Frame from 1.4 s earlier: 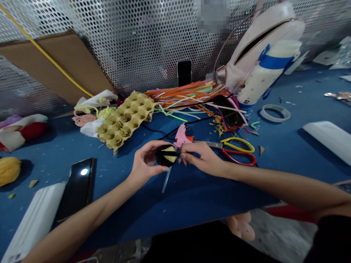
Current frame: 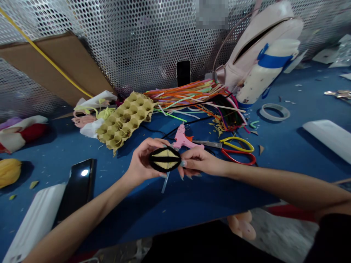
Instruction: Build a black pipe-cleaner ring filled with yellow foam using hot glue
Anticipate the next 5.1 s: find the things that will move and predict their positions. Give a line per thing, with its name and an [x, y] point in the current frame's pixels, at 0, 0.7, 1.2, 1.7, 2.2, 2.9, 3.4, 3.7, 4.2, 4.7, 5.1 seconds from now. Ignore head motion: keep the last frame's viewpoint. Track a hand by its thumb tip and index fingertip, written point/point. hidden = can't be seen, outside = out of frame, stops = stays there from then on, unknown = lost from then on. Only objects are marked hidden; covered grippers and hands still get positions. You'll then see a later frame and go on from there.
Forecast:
black pipe-cleaner craft with yellow core: [165, 159] [160, 147] [166, 151] [160, 142] [151, 135] [147, 133] [157, 141] stops
pink hot glue gun: [182, 138] [182, 138] [182, 138] [182, 138] [181, 138] [193, 119] [184, 133] [185, 134] [186, 134] [187, 132] [187, 130]
left hand: [168, 180]/[163, 148] [167, 161]/[159, 138] [169, 160]/[166, 138] [163, 151]/[155, 128] [156, 143]/[147, 126] [152, 139]/[142, 130] [163, 149]/[155, 136] [165, 151]/[156, 137] [164, 151]/[155, 136] [163, 150]/[154, 136] [162, 149]/[153, 135]
right hand: [180, 164]/[183, 176] [191, 143]/[198, 160] [197, 123]/[200, 138] [185, 136]/[178, 137] [187, 144]/[189, 139] [190, 123]/[187, 134] [184, 140]/[183, 149] [183, 142]/[186, 152] [182, 143]/[190, 152] [182, 142]/[192, 151] [184, 139]/[193, 151]

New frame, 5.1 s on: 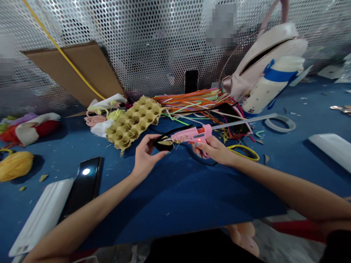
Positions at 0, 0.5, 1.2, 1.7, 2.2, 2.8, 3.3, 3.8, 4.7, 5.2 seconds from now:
black pipe-cleaner craft with yellow core: [163, 143] [163, 142] [161, 140] [159, 139] [157, 139] [157, 138] [156, 138] [156, 138] [158, 139] [164, 144]
pink hot glue gun: [196, 135] [197, 134] [197, 132] [197, 131] [197, 131] [196, 131] [196, 132] [185, 146] stops
left hand: [169, 151]/[161, 137] [168, 150]/[160, 137] [166, 148]/[157, 135] [165, 147]/[154, 134] [164, 146]/[152, 133] [163, 146]/[151, 133] [162, 145]/[150, 132] [165, 147]/[151, 132] [166, 148]/[154, 133] [171, 153]/[162, 137]
right hand: [191, 144]/[199, 156] [193, 141]/[202, 153] [195, 138]/[203, 150] [195, 137]/[204, 149] [195, 137]/[204, 149] [194, 139]/[204, 149] [192, 139]/[202, 150] [187, 149]/[188, 145] [187, 150]/[189, 144] [195, 147]/[199, 130]

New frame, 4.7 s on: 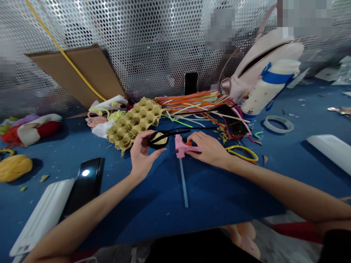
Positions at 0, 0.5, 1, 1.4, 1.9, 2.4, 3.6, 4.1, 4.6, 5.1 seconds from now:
black pipe-cleaner craft with yellow core: [158, 140] [164, 144] [167, 147] [167, 146] [169, 149] [169, 152] [172, 156] [173, 162] [177, 176] [178, 176]
left hand: [166, 149]/[154, 134] [171, 153]/[162, 138] [172, 155]/[166, 141] [172, 155]/[165, 141] [173, 158]/[167, 143] [174, 162]/[167, 145] [177, 168]/[169, 149] [180, 176]/[172, 152] [184, 192]/[177, 164] [181, 185]/[177, 164]
right hand: [187, 151]/[189, 145] [195, 147]/[198, 130] [190, 153]/[189, 148] [194, 145]/[190, 145] [193, 142]/[191, 145] [191, 144]/[190, 147] [189, 154]/[191, 157] [188, 159]/[191, 162] [190, 172]/[195, 170] [193, 174]/[195, 171]

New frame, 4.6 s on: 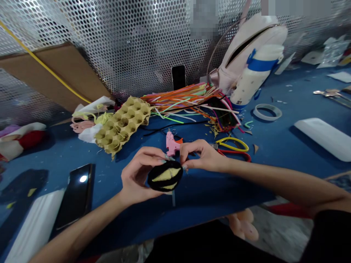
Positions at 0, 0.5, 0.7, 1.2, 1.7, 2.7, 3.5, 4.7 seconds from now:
black pipe-cleaner craft with yellow core: [165, 176] [167, 176] [168, 173] [171, 169] [168, 163] [168, 164] [169, 164] [161, 156]
left hand: [173, 192]/[163, 164] [170, 185]/[163, 164] [169, 182]/[164, 163] [172, 173]/[175, 158] [170, 166]/[172, 154] [171, 168]/[172, 156] [172, 170]/[174, 159] [165, 166]/[159, 147]
right hand: [179, 170]/[185, 168] [182, 172]/[185, 169] [182, 172]/[185, 167] [181, 177]/[187, 167] [176, 166]/[182, 165] [178, 161]/[182, 163] [179, 157]/[182, 160] [185, 161]/[171, 156]

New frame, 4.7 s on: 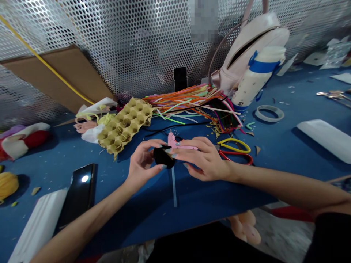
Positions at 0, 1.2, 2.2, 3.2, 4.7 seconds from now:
black pipe-cleaner craft with yellow core: [163, 156] [165, 160] [170, 168] [170, 160] [156, 147]
pink hot glue gun: [173, 142] [173, 142] [173, 142] [173, 142] [179, 137]
left hand: [167, 167]/[161, 148] [167, 170]/[161, 158] [169, 174]/[174, 164] [170, 170]/[170, 162] [158, 156]/[147, 140]
right hand: [187, 161]/[173, 156] [190, 165]/[176, 164] [178, 166]/[180, 165] [179, 158]/[180, 157] [187, 142]/[187, 137]

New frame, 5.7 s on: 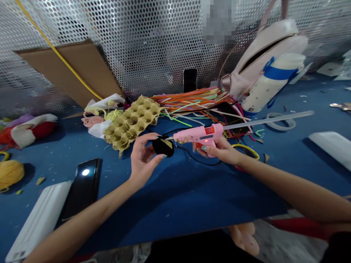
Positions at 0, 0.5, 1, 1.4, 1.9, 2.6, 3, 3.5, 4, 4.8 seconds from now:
black pipe-cleaner craft with yellow core: [163, 147] [165, 149] [165, 149] [165, 148] [163, 148] [162, 147] [162, 147] [161, 147] [151, 136] [169, 153]
pink hot glue gun: [202, 136] [201, 138] [201, 138] [202, 138] [202, 136] [203, 135] [203, 134] [202, 134] [198, 135] [184, 152]
left hand: [166, 155]/[154, 139] [168, 158]/[156, 141] [168, 158]/[156, 141] [167, 158]/[156, 141] [166, 157]/[154, 140] [165, 155]/[154, 140] [166, 156]/[155, 141] [165, 155]/[156, 142] [157, 143]/[146, 132] [172, 162]/[165, 146]
right hand: [202, 148]/[195, 151] [201, 151]/[196, 152] [199, 150]/[199, 152] [200, 150]/[200, 152] [201, 149]/[202, 153] [202, 147]/[204, 152] [203, 146]/[205, 150] [202, 145]/[206, 150] [196, 145]/[195, 141] [192, 158]/[185, 145]

